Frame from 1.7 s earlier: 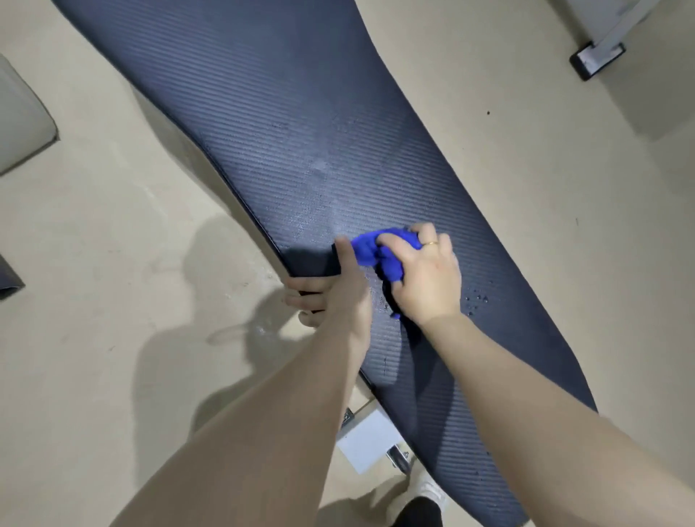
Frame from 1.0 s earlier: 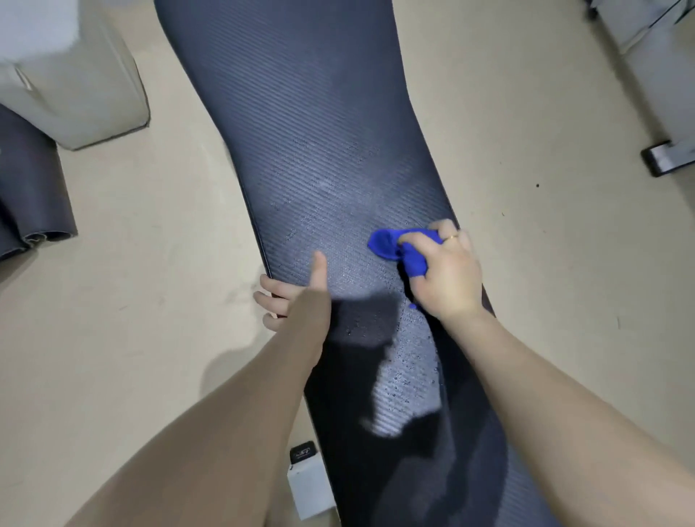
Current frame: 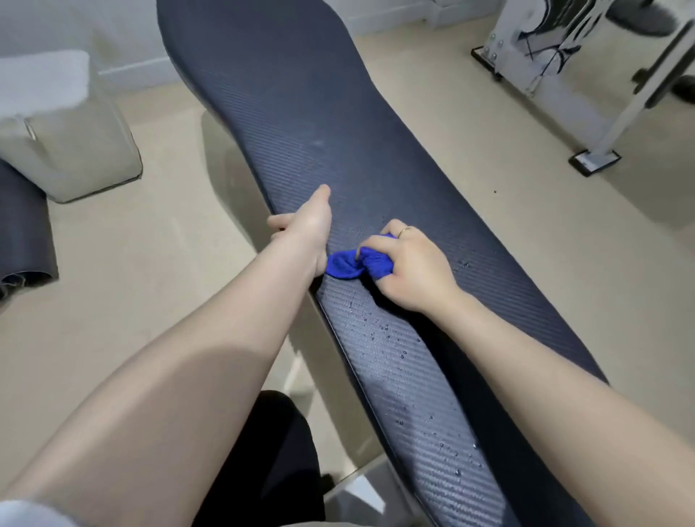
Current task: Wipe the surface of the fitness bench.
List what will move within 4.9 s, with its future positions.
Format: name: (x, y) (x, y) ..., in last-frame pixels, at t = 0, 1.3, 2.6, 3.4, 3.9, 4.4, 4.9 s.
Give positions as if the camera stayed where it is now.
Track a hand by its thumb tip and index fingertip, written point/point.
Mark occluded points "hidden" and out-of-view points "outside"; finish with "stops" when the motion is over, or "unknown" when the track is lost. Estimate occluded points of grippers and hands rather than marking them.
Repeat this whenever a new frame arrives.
blue towel: (364, 263) (401, 322) (400, 387) (461, 392) (457, 475) (473, 503) (568, 454)
left hand: (330, 181)/(288, 211) (340, 274)/(301, 268) (337, 280)/(302, 273) (349, 326)/(317, 319) (355, 324)/(321, 318) (342, 334)/(312, 325) (396, 404)/(345, 384)
right hand: (372, 260)/(357, 254) (410, 327)/(393, 302) (385, 407)/(380, 376) (453, 414)/(459, 383) (456, 507)/(454, 459) outside/(465, 491) (568, 476)/(553, 435)

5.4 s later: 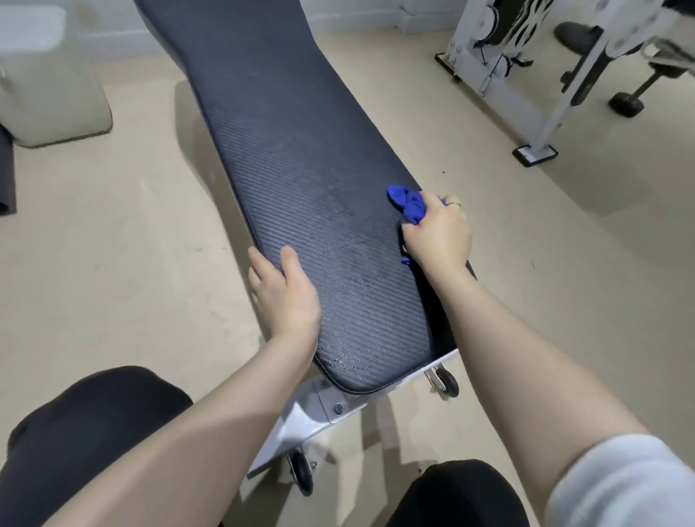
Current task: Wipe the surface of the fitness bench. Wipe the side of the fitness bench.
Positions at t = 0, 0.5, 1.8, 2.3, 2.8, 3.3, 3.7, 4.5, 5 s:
blue towel: (410, 205) (355, 186) (426, 362) (478, 322) (522, 456) (474, 350) (463, 355) (481, 270) (473, 245)
left hand: (280, 248)/(250, 246) (275, 248)/(253, 243) (428, 351)/(419, 320) (424, 245)/(413, 281) (397, 312)/(376, 275) (341, 280)/(268, 275) (353, 248)/(273, 285) (496, 250)/(501, 212) (443, 233)/(456, 233)
right hand: (414, 222)/(415, 203) (359, 195)/(360, 185) (447, 309)/(403, 342) (534, 295)/(519, 313) (507, 456)/(510, 448) (472, 346)/(476, 342) (471, 342)/(476, 333) (480, 282)/(475, 270) (476, 257)/(467, 239)

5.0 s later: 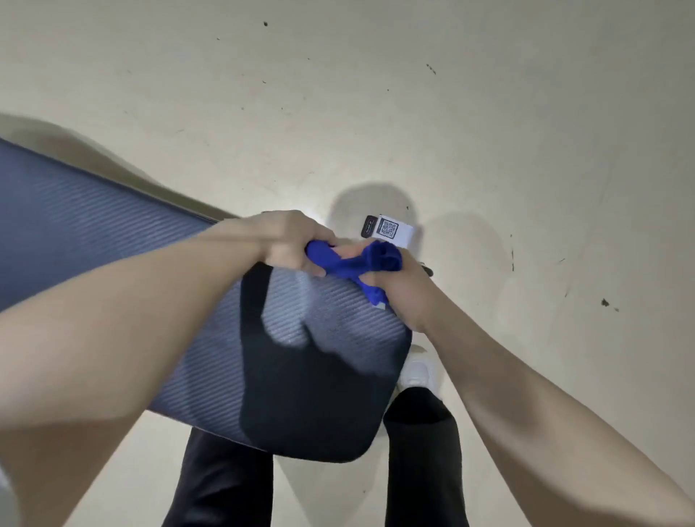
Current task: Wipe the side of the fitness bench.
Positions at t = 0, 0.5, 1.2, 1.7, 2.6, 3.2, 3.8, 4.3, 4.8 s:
blue towel: (356, 264) (353, 261) (310, 245) (234, 216) (204, 205) (101, 162) outside outside outside
left hand: (323, 274)/(334, 268) (331, 249)/(328, 255) (275, 221)/(291, 230) (194, 195)/(209, 209) (168, 189)/(181, 200) (71, 148)/(67, 159) outside outside outside
right hand: (366, 279)/(348, 261) (362, 267)/(365, 267) (324, 244)/(329, 260) (260, 227)/(252, 214) (218, 200)/(227, 219) (113, 160)/(118, 186) (5, 121)/(1, 138) outside outside

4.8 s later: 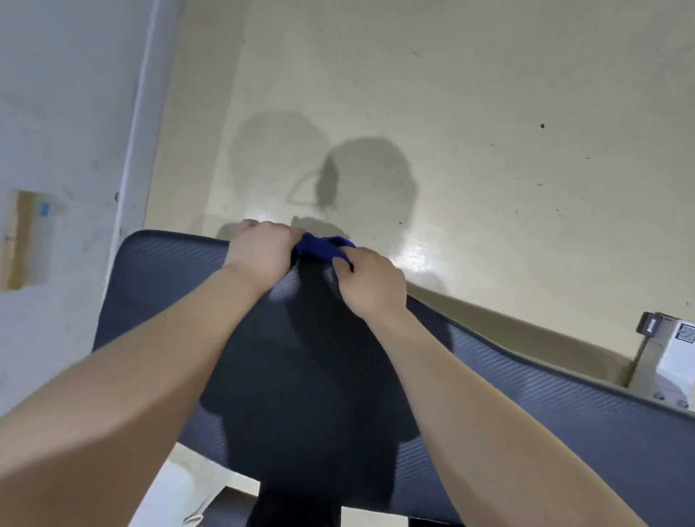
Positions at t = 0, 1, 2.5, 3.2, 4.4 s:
blue towel: (321, 249) (114, 247) (59, 437) outside (96, 414)
left hand: (285, 240)/(303, 236) (93, 274)/(113, 263) (27, 445)/(48, 435) outside/(52, 503) (67, 398)/(65, 404)
right hand: (339, 250)/(338, 257) (112, 233)/(123, 234) (43, 418)/(66, 394) outside (116, 428)/(105, 428)

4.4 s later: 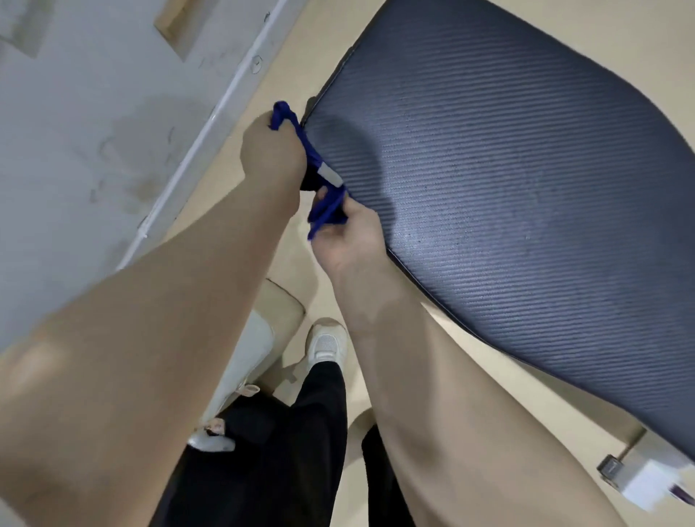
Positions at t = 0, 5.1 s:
blue towel: (315, 168) outside
left hand: (279, 140)/(291, 138) outside
right hand: (325, 197)/(329, 184) outside

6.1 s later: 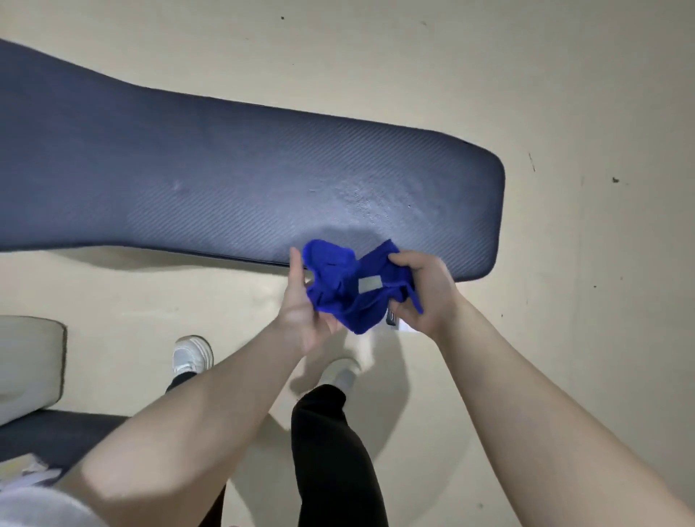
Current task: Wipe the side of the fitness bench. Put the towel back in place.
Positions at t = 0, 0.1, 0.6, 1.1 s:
blue towel: (356, 286) (305, 273) outside outside
left hand: (314, 240)/(354, 263) (276, 241)/(307, 249) outside outside
right hand: (388, 263)/(387, 266) (329, 244)/(333, 249) outside outside

